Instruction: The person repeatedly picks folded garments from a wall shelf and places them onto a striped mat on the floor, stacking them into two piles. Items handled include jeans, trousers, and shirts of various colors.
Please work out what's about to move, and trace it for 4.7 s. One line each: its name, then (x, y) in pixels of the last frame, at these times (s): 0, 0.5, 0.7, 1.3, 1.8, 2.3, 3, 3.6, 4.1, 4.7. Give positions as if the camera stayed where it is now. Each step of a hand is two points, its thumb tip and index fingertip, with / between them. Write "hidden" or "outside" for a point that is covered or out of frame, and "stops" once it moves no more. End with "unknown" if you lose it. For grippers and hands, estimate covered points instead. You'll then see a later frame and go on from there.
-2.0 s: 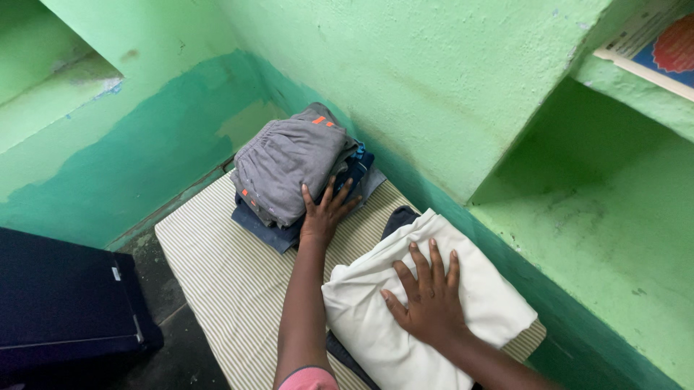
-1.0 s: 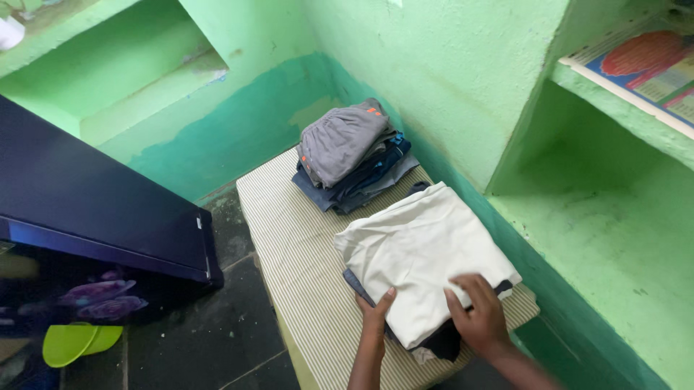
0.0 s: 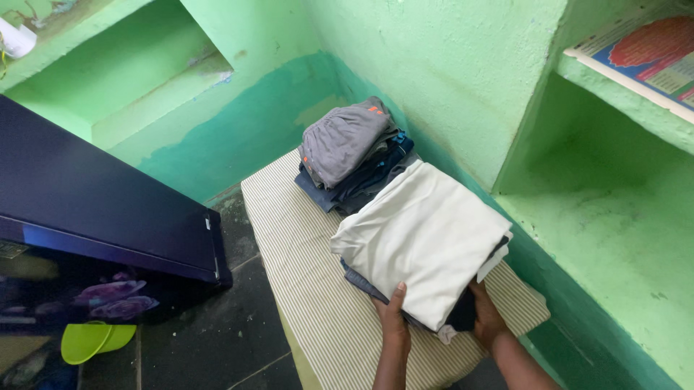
stack of folded clothes with white garment on top: (421, 244) (414, 217) (401, 213) (410, 206) (400, 203) (413, 205) stops
left hand: (405, 285)/(372, 280) (384, 247)/(364, 237) (379, 251)/(357, 242) (378, 234)/(334, 219) (439, 214)/(423, 181) (441, 209)/(424, 178) (439, 200)/(428, 174) (620, 171)/(611, 147) outside outside
right hand: (467, 272)/(466, 264) (442, 271)/(458, 258) (435, 259)/(444, 243) (436, 256)/(447, 239) (431, 205)/(444, 173) (445, 203)/(447, 180) (450, 217)/(450, 185) outside outside unknown

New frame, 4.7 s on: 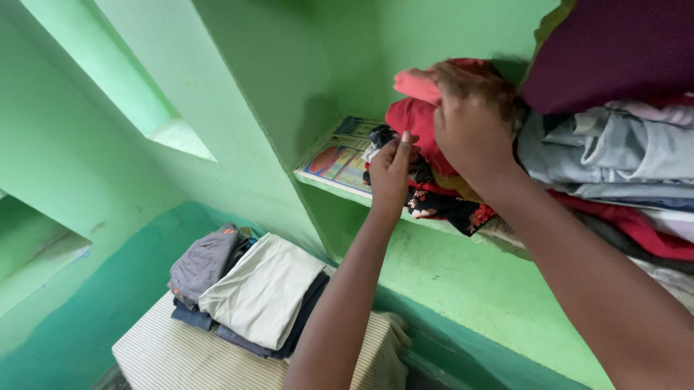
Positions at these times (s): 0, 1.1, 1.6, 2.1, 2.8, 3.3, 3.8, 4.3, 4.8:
coral folded garment: (432, 85) outside outside outside (343, 345) (354, 346) stops
pink-red folded garment: (418, 125) (418, 125) (418, 125) (418, 125) (418, 125) (418, 125) (418, 125) (418, 125) (463, 107)
left hand: (409, 136)/(414, 132) outside outside outside (348, 365)/(324, 345) (364, 387)/(334, 340) (357, 389)/(329, 340) (343, 265)/(337, 252) (444, 164)/(477, 125)
right hand: (438, 107)/(439, 83) outside outside outside (351, 373)/(337, 340) (363, 384)/(335, 334) (359, 378)/(331, 333) (355, 255)/(348, 239) (479, 146)/(491, 126)

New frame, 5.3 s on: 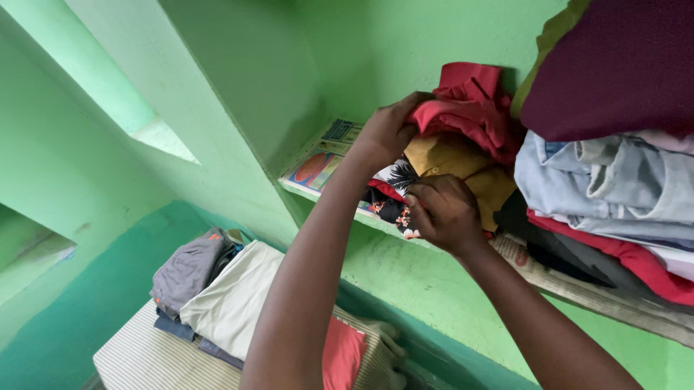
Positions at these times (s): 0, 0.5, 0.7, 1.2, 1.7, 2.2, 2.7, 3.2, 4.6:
pink-red folded garment: (466, 114) (379, 199) (298, 254) outside outside outside stops
mustard yellow folded shirt: (461, 168) (461, 168) (461, 168) hidden hidden hidden hidden hidden (457, 137)
left hand: (414, 127)/(430, 95) (290, 238)/(305, 201) (213, 309)/(226, 267) outside outside outside outside outside/(177, 373) (395, 186)/(396, 159)
right hand: (411, 197)/(411, 189) (366, 233)/(366, 212) (297, 284)/(298, 261) (238, 388)/outside outside outside outside (215, 376)/(196, 345) (431, 160)/(437, 132)

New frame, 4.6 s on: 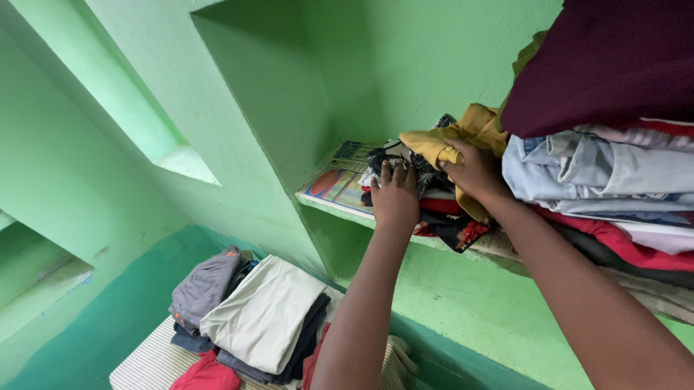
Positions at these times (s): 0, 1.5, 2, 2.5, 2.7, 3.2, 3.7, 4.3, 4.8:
mustard yellow folded shirt: (461, 141) (225, 342) outside outside outside outside stops
left hand: (408, 186)/(408, 164) (198, 343)/(221, 313) outside outside outside outside outside (155, 370)/(174, 333) (281, 231)/(301, 204)
right hand: (439, 163)/(443, 140) (254, 292)/(273, 268) outside outside/(223, 385) outside outside outside (270, 272)/(243, 277) (423, 178)/(386, 165)

